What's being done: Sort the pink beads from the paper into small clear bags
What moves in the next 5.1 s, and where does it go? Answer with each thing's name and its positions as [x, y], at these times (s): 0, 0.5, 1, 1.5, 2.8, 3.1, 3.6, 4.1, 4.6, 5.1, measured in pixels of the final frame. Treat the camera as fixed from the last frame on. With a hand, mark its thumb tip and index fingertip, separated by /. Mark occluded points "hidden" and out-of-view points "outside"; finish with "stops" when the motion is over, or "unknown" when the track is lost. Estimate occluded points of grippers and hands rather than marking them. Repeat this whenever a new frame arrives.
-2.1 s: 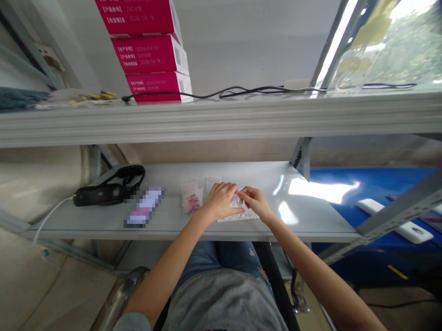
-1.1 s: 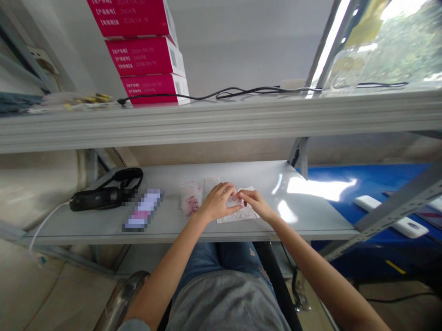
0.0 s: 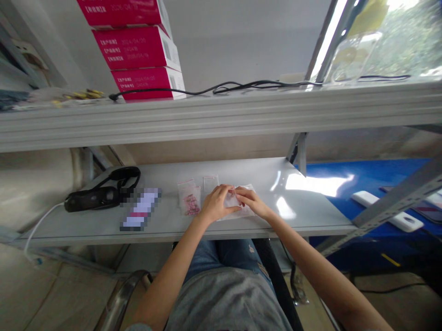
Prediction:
left hand: [241, 209]/[235, 189] [238, 207]/[235, 187] [235, 203]/[231, 190] [235, 203]/[231, 190] [235, 209]/[230, 188] stops
right hand: [238, 196]/[229, 196] [234, 197]/[231, 197] [241, 193]/[240, 193] [237, 194]/[235, 195] [239, 192]/[238, 193] [237, 193]/[236, 194] [239, 191]/[237, 190] [237, 195]/[235, 194] [239, 194]/[238, 193] [240, 194]/[238, 193]

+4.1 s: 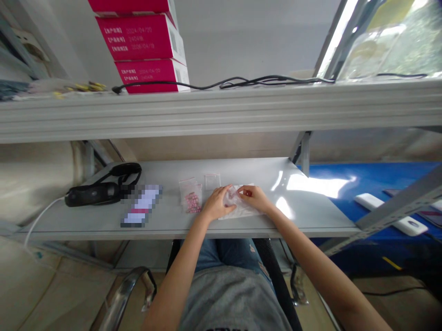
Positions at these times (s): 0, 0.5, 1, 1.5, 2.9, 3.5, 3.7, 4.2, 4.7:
right hand: [239, 194]/[236, 194] [241, 193]/[240, 192] [242, 193]/[240, 193] [242, 192]/[239, 192] [242, 191]/[240, 189] [237, 189]/[233, 188] [238, 190]/[233, 188] [237, 187]/[235, 187] [234, 185]/[234, 191]

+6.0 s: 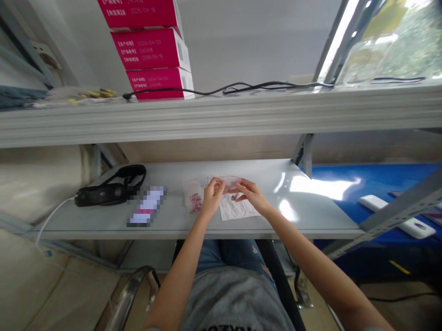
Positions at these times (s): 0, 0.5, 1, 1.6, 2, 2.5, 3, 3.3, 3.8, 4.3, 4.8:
small clear zip bag: [230, 187] [232, 191] [234, 195] [234, 196] [231, 196] [189, 187] [192, 190] stops
small clear zip bag: [213, 181] [213, 181] [213, 181] [213, 181] [213, 181] [213, 181] [213, 181] [213, 181] [217, 184] [234, 182] [235, 183]
left hand: [224, 182]/[223, 185] [228, 183]/[228, 187] [234, 186]/[233, 188] [234, 188]/[233, 189] [229, 188]/[230, 190] [185, 176]/[185, 178] [188, 180]/[188, 182] [192, 181]/[190, 177] [216, 190]/[218, 194] [224, 187]/[224, 188] [227, 186]/[231, 179]
right hand: [237, 185]/[232, 185] [239, 182]/[238, 189] [237, 185]/[237, 189] [237, 188]/[235, 191] [237, 186]/[237, 195] [250, 181]/[246, 184] [249, 182]/[245, 186] [248, 182]/[245, 187] [250, 181]/[247, 187] [249, 181]/[245, 183] [244, 184]/[245, 186]

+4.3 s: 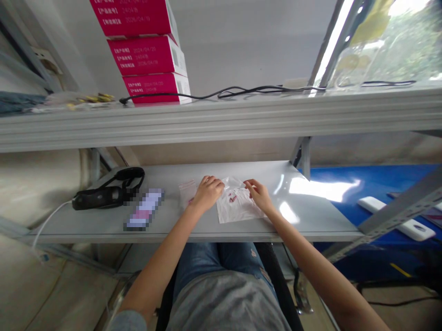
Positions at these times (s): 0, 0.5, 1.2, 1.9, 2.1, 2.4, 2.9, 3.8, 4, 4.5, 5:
small clear zip bag: [230, 185] [231, 186] [231, 188] [226, 186] [226, 187] [226, 189] [226, 193] [222, 191] [222, 191] [225, 194] [226, 195]
left hand: [222, 189]/[222, 190] [225, 188]/[228, 181] [238, 199]/[235, 179] [233, 192]/[229, 177] [232, 192]/[228, 177] [231, 196]/[230, 180] [233, 199]/[231, 186] [228, 194]/[226, 182] [228, 195]/[227, 183] stops
right hand: [246, 183]/[243, 185] [241, 186]/[242, 189] [240, 188]/[240, 190] [239, 193]/[237, 192] [239, 197]/[235, 195] [240, 197]/[236, 196] [236, 192]/[234, 192] [233, 194]/[233, 194] [234, 193]/[233, 194] [237, 191]/[235, 192] [240, 195]/[237, 195]

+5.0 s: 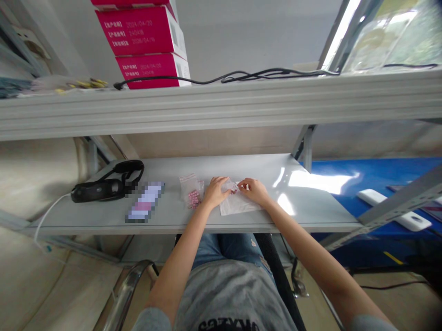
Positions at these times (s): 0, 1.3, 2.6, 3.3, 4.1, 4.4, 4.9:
right hand: [241, 187]/[238, 187] [240, 186]/[238, 185] [238, 186]/[236, 187] [235, 194]/[233, 193] [237, 186]/[235, 185] [238, 186]/[235, 185] [234, 192]/[236, 191]

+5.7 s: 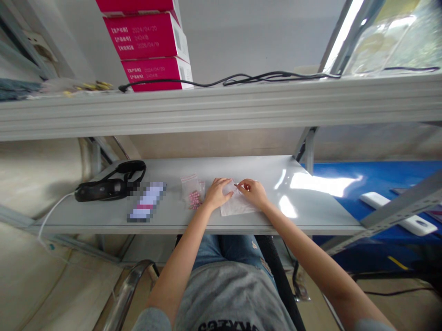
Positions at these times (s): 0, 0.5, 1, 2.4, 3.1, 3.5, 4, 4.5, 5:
small clear zip bag: [229, 188] [230, 188] [231, 187] [231, 194] stops
left hand: [232, 192]/[234, 181] [233, 191]/[234, 180] [227, 181]/[237, 177] [227, 179]/[232, 185] [228, 180]/[229, 189] [229, 181]/[232, 187] [231, 183]/[231, 192] [233, 186]/[235, 191] [227, 182]/[230, 190]

